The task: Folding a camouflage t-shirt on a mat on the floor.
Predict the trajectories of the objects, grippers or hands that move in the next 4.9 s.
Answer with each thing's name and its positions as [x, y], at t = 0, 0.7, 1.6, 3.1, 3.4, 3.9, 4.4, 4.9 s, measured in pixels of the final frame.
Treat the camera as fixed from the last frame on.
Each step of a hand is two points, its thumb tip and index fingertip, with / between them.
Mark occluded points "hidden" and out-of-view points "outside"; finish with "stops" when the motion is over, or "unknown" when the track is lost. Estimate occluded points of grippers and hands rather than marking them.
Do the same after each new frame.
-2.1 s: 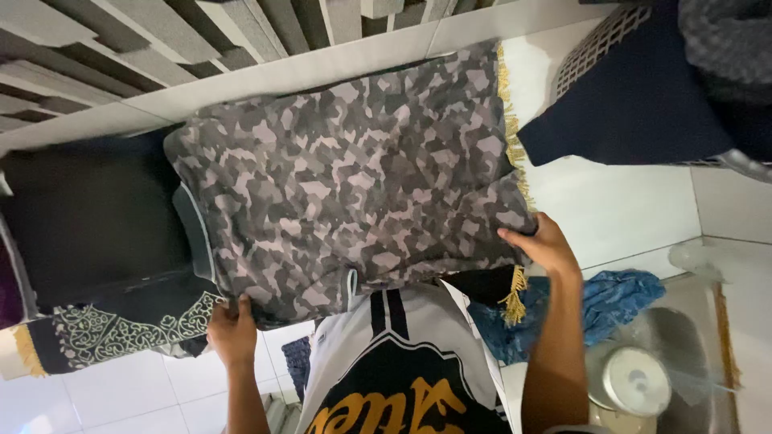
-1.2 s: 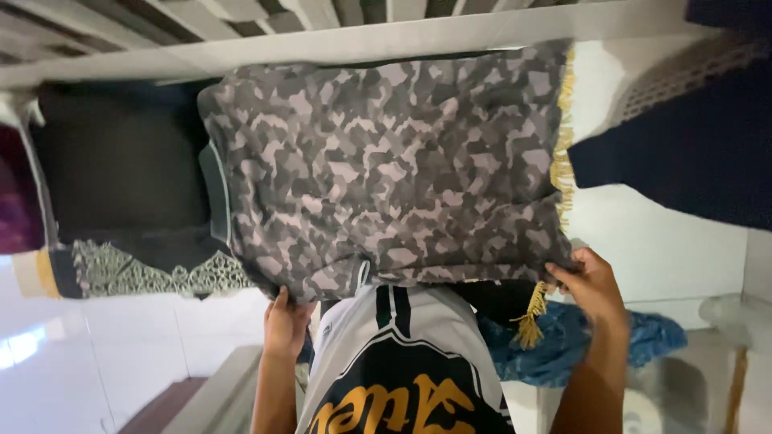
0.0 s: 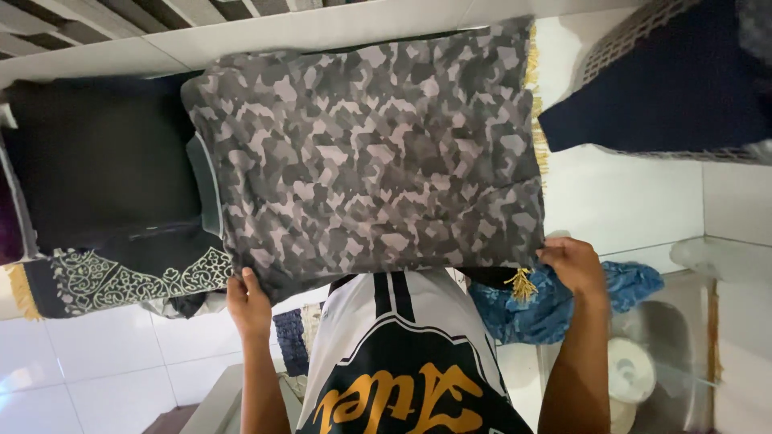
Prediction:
grey camouflage t-shirt: [372, 163] [381, 160] [371, 165] [384, 154] [384, 153] [387, 129] stops
left hand: [248, 271]/[253, 284] [252, 269]/[239, 269] [323, 180]/[293, 156] [230, 62]/[209, 60] [306, 78]/[278, 59] [346, 88]/[308, 46] [350, 89]/[312, 49] [315, 139]/[270, 116]
right hand: [542, 253]/[546, 244] [572, 255]/[562, 260] [504, 32]/[518, 29] [522, 11]/[532, 3] [538, 9]/outside [422, 87]/[413, 68] [407, 96]/[405, 57] [461, 56]/[475, 14]

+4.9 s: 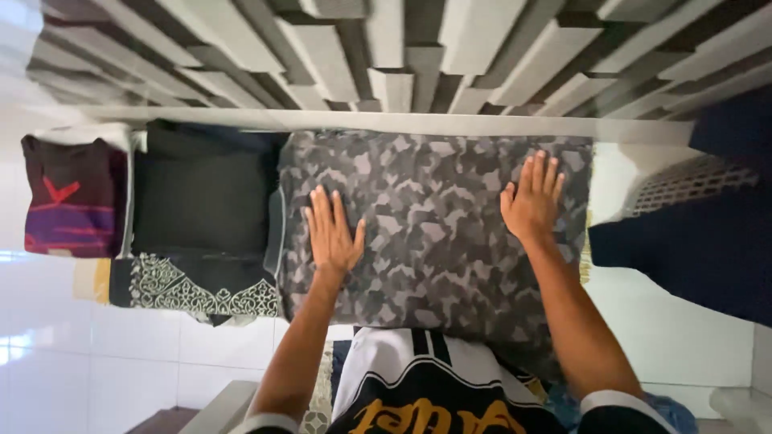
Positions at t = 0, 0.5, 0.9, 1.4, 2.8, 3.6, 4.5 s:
grey camouflage t-shirt: [432, 235] [432, 235] [428, 218] [429, 217] [443, 221] [455, 234] [453, 249]
left hand: [361, 220]/[330, 192] [342, 197]/[312, 175] [298, 259]/[280, 261] [286, 245]/[273, 254] [412, 273]/[408, 244] [338, 329]/[337, 328] [302, 352]/[313, 349]
right hand: [506, 186]/[526, 158] [500, 201]/[523, 177] [506, 198]/[529, 176] [508, 198]/[532, 176] [478, 277]/[487, 248] [583, 378]/[606, 351] [596, 385]/[604, 354]

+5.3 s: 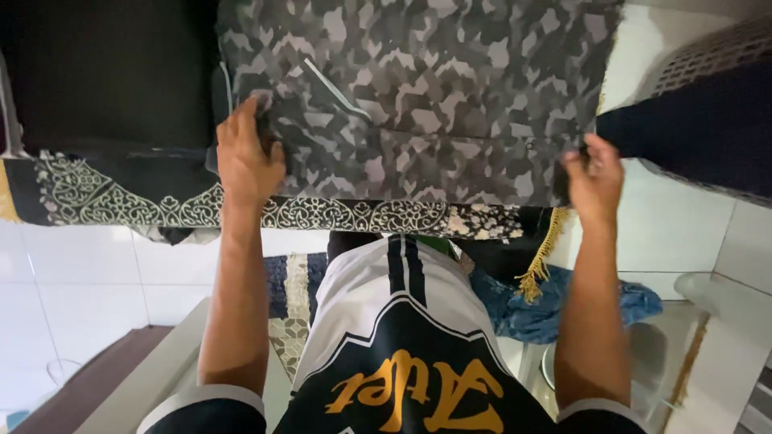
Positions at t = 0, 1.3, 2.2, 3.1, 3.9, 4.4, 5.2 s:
grey camouflage t-shirt: [410, 90] [421, 105] [441, 109] [430, 103] [426, 107] [449, 105] [438, 108]
left hand: [276, 145]/[252, 98] [268, 144]/[249, 119] [314, 212]/[293, 177] [359, 140]/[359, 118] [368, 199]/[381, 164] [367, 212]/[367, 177] [306, 222]/[297, 205]
right hand: [577, 154]/[593, 137] [575, 141]/[603, 120] [589, 147]/[623, 130] [612, 148]/[641, 130] [564, 159]/[593, 130] [387, 137]/[391, 110] [360, 85]/[362, 59]

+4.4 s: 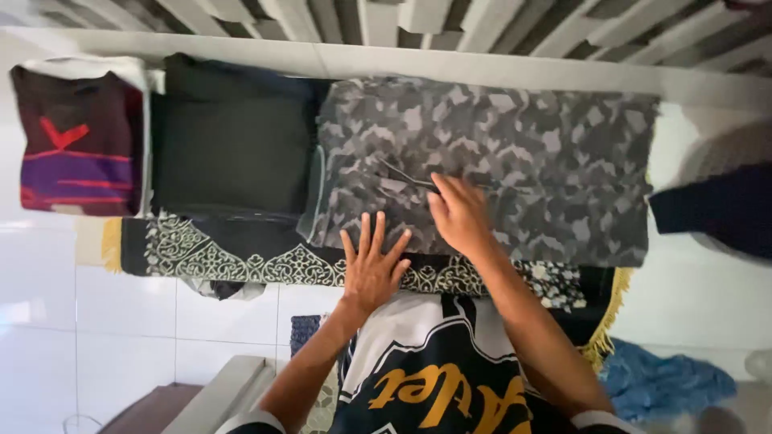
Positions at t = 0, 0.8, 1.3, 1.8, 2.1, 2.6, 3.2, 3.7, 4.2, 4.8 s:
grey camouflage t-shirt: [482, 172] [472, 174] [475, 173] [483, 173] [483, 175] [471, 174] [475, 170] [496, 181] [508, 177] [501, 169]
left hand: [407, 260]/[409, 229] [354, 267]/[349, 251] [313, 249]/[312, 244] [311, 241]/[305, 243] [317, 239]/[305, 230] [302, 238]/[287, 234] [394, 244]/[381, 209] [383, 142]/[370, 116] [369, 192]/[383, 182] [370, 232]/[368, 206]
right hand: [430, 197]/[435, 175] [407, 153]/[410, 132] [396, 218]/[387, 210] [396, 217]/[387, 208] [393, 208]/[389, 197] [386, 140]/[399, 131] [411, 157]/[421, 147] [425, 171]/[436, 155] [448, 203]/[456, 194] [440, 221]/[434, 215]

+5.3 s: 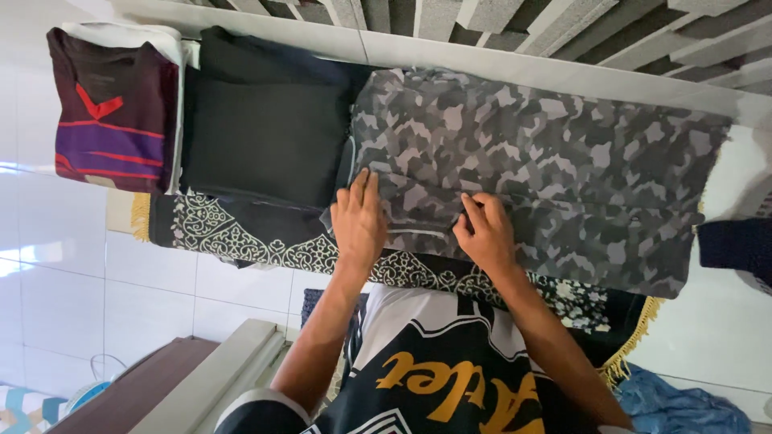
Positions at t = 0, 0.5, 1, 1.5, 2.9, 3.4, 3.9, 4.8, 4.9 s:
grey camouflage t-shirt: [525, 178] [522, 179] [523, 181] [533, 179] [533, 179] [533, 179] [533, 179] [477, 180] [471, 178]
left hand: [376, 207]/[372, 173] [366, 180]/[377, 163] [386, 183]/[389, 157] [442, 226]/[434, 186] [461, 203]/[461, 178] [461, 210]/[447, 172] [416, 232]/[374, 209] [302, 217]/[278, 211] [292, 211]/[265, 213]
right hand: [462, 217]/[464, 195] [462, 216]/[463, 196] [469, 217]/[467, 199] [503, 242]/[519, 211] [530, 240]/[543, 212] [636, 225]/[654, 200] [524, 251]/[530, 223] [360, 180]/[368, 154] [344, 180]/[353, 157]

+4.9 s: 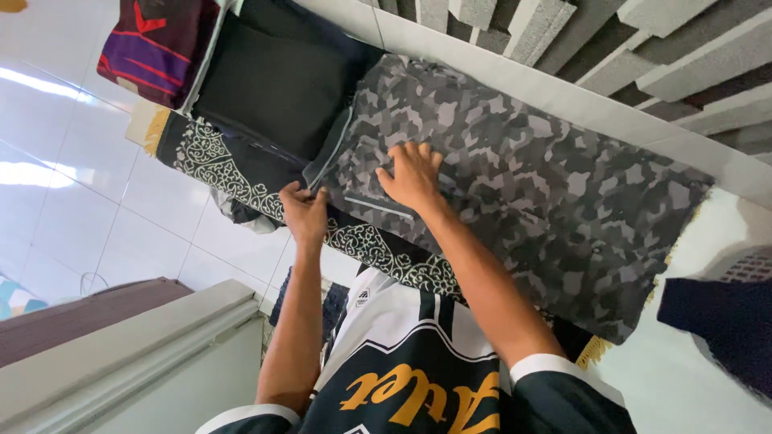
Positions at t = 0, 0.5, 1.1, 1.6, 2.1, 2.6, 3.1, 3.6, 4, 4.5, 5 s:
grey camouflage t-shirt: [501, 195] [501, 195] [524, 193] [524, 193] [537, 203] [527, 207] [530, 223] [539, 238] [514, 233] [512, 241] [517, 242]
left hand: [323, 188]/[298, 184] [321, 188]/[303, 194] [433, 209]/[420, 173] [436, 183]/[411, 149] [454, 86]/[428, 58] [460, 100]/[457, 87] [444, 174]/[427, 143] [401, 157]/[394, 138] [384, 190]/[362, 194] [372, 182]/[365, 188] [374, 204]/[362, 194]
right hand: [379, 170]/[392, 150] [402, 189]/[405, 160] [534, 261]/[554, 232] [668, 254]/[698, 242] [699, 185]/[744, 185] [692, 196]/[707, 192] [679, 261]/[691, 255] [717, 301]/[718, 293] [663, 310]/[667, 311] [667, 314]/[667, 314] [662, 326]/[663, 323]

